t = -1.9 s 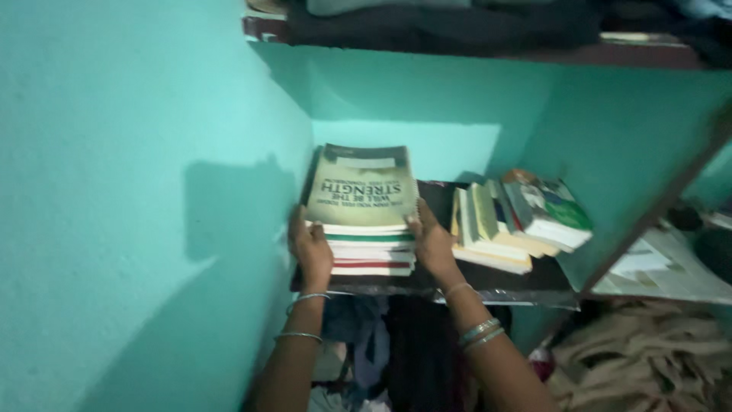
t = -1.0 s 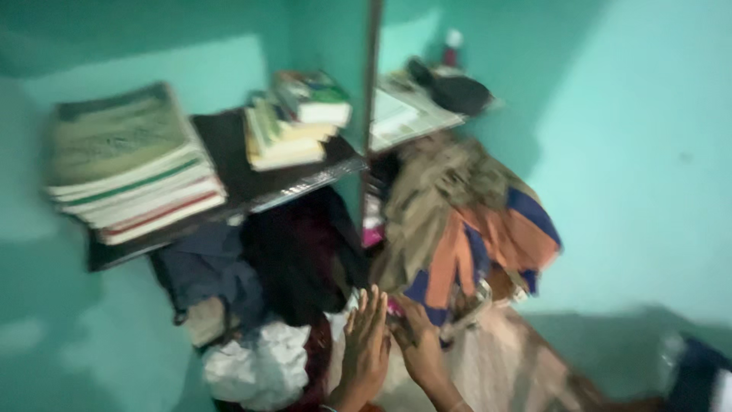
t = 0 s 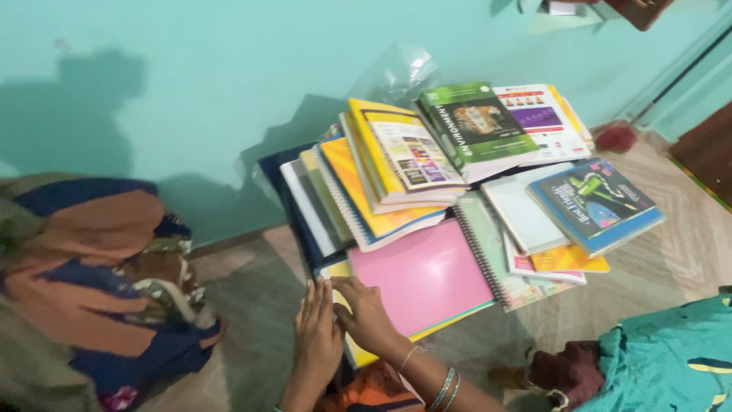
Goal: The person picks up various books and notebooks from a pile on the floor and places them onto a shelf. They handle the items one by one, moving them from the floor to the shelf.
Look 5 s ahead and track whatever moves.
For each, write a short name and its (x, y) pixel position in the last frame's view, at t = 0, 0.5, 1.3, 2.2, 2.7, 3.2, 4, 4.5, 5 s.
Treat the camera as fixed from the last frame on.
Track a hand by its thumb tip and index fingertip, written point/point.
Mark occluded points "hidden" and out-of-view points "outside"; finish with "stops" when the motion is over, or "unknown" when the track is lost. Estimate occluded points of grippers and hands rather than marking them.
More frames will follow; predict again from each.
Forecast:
General Studies book with yellow and dark border: (414, 154) (414, 154) (420, 156) (414, 158) (346, 215) (184, 395) outside hidden hidden
left hand: (338, 319)/(325, 282) (459, 245)/(452, 209) (421, 192)/(418, 182) (415, 180)/(408, 167) (363, 297)/(331, 263) outside outside unknown
right hand: (336, 308)/(329, 283) (460, 219)/(459, 205) (481, 184)/(478, 184) (495, 188)/(484, 188) (423, 246)/(406, 210) (292, 382)/(263, 324) outside outside unknown

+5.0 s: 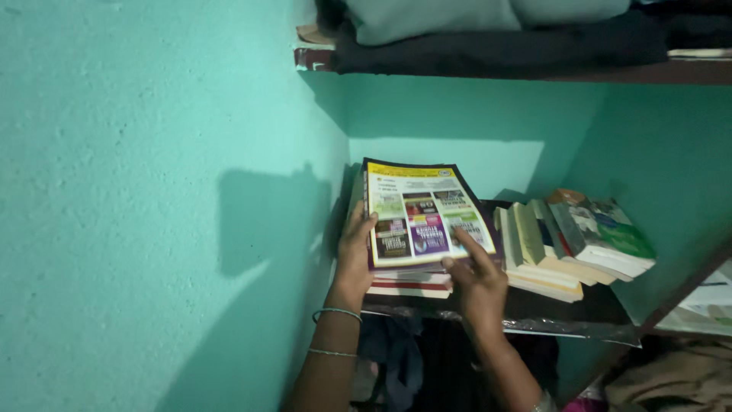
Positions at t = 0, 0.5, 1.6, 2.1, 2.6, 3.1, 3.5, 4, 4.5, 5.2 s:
General Studies book with yellow and dark border: (426, 215) (409, 198) (401, 170) stops
left hand: (373, 215)/(375, 194) (367, 229)/(357, 207) (447, 307)/(442, 261) outside outside outside unknown
right hand: (444, 264)/(457, 232) (424, 225)/(433, 207) (472, 327)/(467, 313) outside outside unknown

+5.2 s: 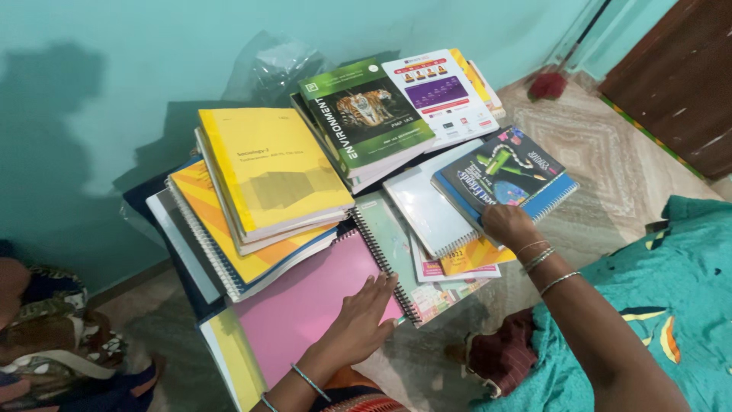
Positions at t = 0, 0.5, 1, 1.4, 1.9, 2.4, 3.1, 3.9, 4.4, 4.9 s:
black Best Friends notebook: (503, 172) (475, 199) (410, 324) (308, 364) outside hidden hidden hidden hidden hidden
left hand: (393, 322)/(391, 276) (386, 288)/(387, 277) (374, 291)/(395, 286) (303, 316)/(326, 271) outside outside unknown
right hand: (491, 216)/(494, 221) (488, 237)/(489, 227) (475, 370)/(468, 350) (439, 389)/(455, 366) (238, 346)/(238, 302) outside outside unknown

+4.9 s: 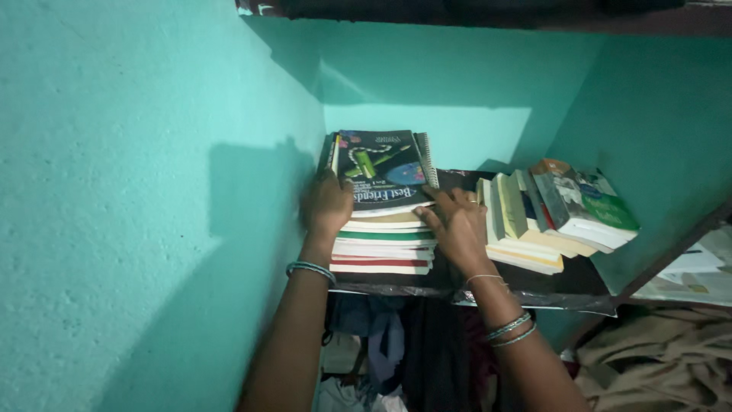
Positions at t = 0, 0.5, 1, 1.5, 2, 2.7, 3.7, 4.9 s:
black Best Friends notebook: (381, 169) (379, 170) (366, 154) stops
left hand: (346, 179)/(332, 175) (352, 185)/(342, 175) (379, 210)/(366, 180) outside outside unknown
right hand: (418, 212)/(426, 188) (413, 226)/(425, 197) (453, 317)/(466, 282) outside outside unknown

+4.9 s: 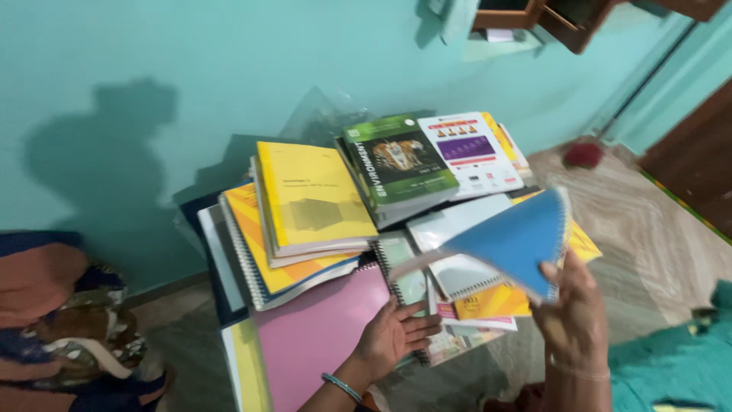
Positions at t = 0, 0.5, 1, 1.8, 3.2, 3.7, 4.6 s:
blue spiral notebook: (503, 244) (253, 372) outside hidden hidden hidden hidden
left hand: (393, 297)/(429, 304) (146, 353)/(210, 340) outside unknown
right hand: (545, 266)/(542, 230) (399, 364)/(381, 298) (242, 378)/(225, 338) outside unknown

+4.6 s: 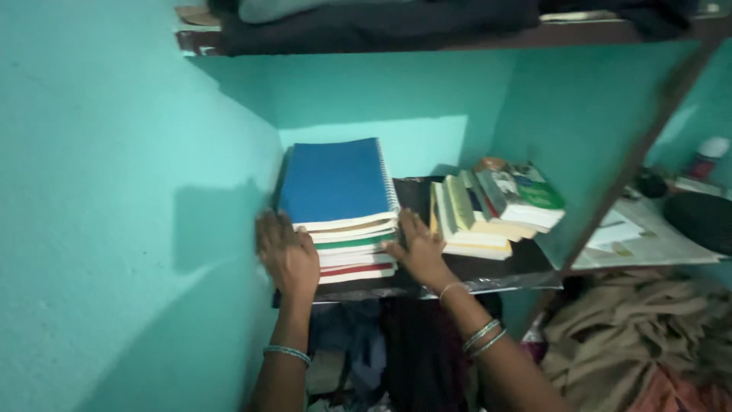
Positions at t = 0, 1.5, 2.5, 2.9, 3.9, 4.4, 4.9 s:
left hand: (302, 230)/(285, 209) outside unknown
right hand: (381, 244)/(400, 207) outside unknown

